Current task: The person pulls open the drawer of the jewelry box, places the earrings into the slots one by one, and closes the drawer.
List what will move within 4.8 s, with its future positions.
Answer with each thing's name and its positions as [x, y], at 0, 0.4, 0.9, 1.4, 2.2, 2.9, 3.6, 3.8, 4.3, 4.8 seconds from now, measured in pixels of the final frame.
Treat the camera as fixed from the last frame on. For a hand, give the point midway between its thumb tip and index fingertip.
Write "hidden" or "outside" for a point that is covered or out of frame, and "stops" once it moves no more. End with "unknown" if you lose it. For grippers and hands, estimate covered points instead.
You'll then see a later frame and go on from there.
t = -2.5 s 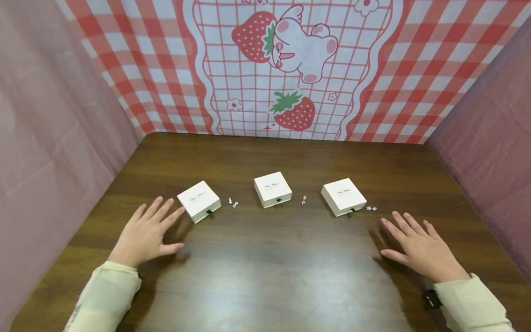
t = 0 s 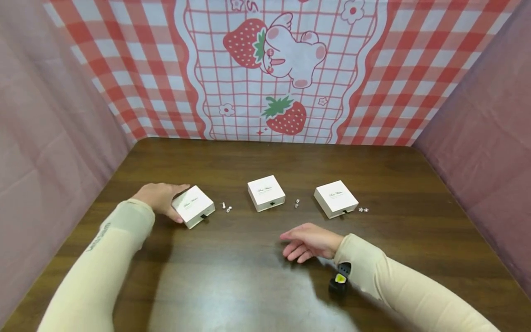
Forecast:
right hand: [286, 237] [256, 232] [227, 224] [214, 217] [208, 221] [207, 222] [211, 224] [211, 225] stops

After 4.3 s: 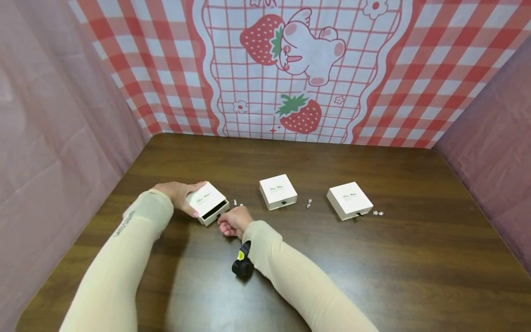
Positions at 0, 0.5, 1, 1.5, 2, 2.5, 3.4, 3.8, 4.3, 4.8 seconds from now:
right hand: [224, 222] [226, 224] [228, 228] [233, 232] [233, 236] [236, 239] [246, 238] [241, 234] [253, 211] [246, 203]

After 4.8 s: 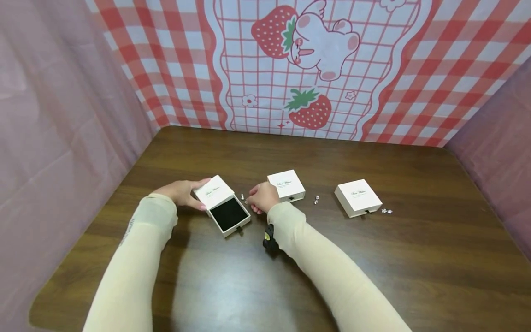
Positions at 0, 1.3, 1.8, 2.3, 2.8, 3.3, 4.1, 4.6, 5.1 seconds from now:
small silver earring: [247, 201] [245, 202] [247, 202] [248, 197] [252, 196] [247, 201] [238, 208] stops
right hand: [253, 199] [249, 203] [253, 204] [253, 198] [257, 198] [252, 204] [245, 211] stops

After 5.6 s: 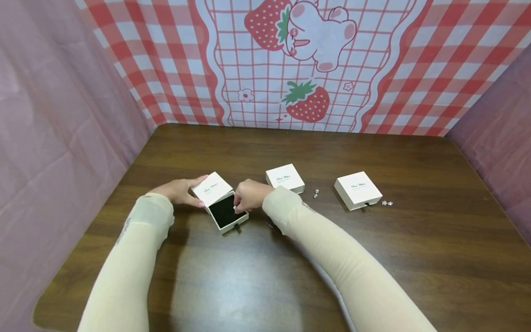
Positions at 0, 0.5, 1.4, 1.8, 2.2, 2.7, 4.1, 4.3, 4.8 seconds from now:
right hand: [242, 210] [238, 212] [239, 216] [238, 212] [245, 188] [246, 193] stops

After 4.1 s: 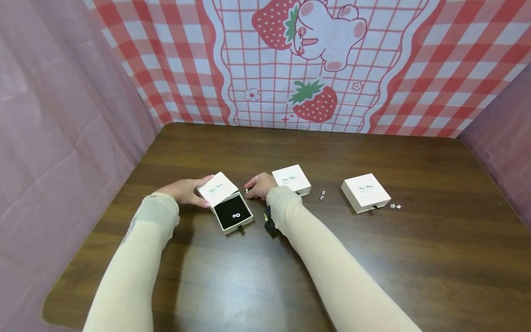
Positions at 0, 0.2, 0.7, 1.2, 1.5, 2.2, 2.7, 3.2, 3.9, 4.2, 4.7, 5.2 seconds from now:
small silver earring: [246, 192] [247, 192] [245, 193] [245, 191] [244, 193] [237, 200] [236, 204] stops
right hand: [251, 194] [251, 194] [251, 194] [251, 194] [250, 196] [245, 204] [245, 206] [243, 207] [241, 208] [240, 209] [237, 203] [246, 222]

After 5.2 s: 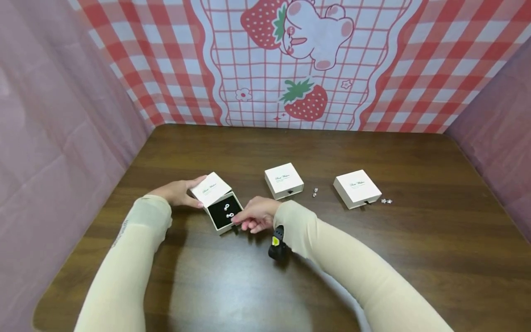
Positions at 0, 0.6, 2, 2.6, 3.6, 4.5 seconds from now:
white jewelry box with drawer: [218, 201] [218, 203] [215, 197] [211, 193] stops
right hand: [239, 221] [240, 229] [233, 212] [228, 206] [230, 205] [293, 213]

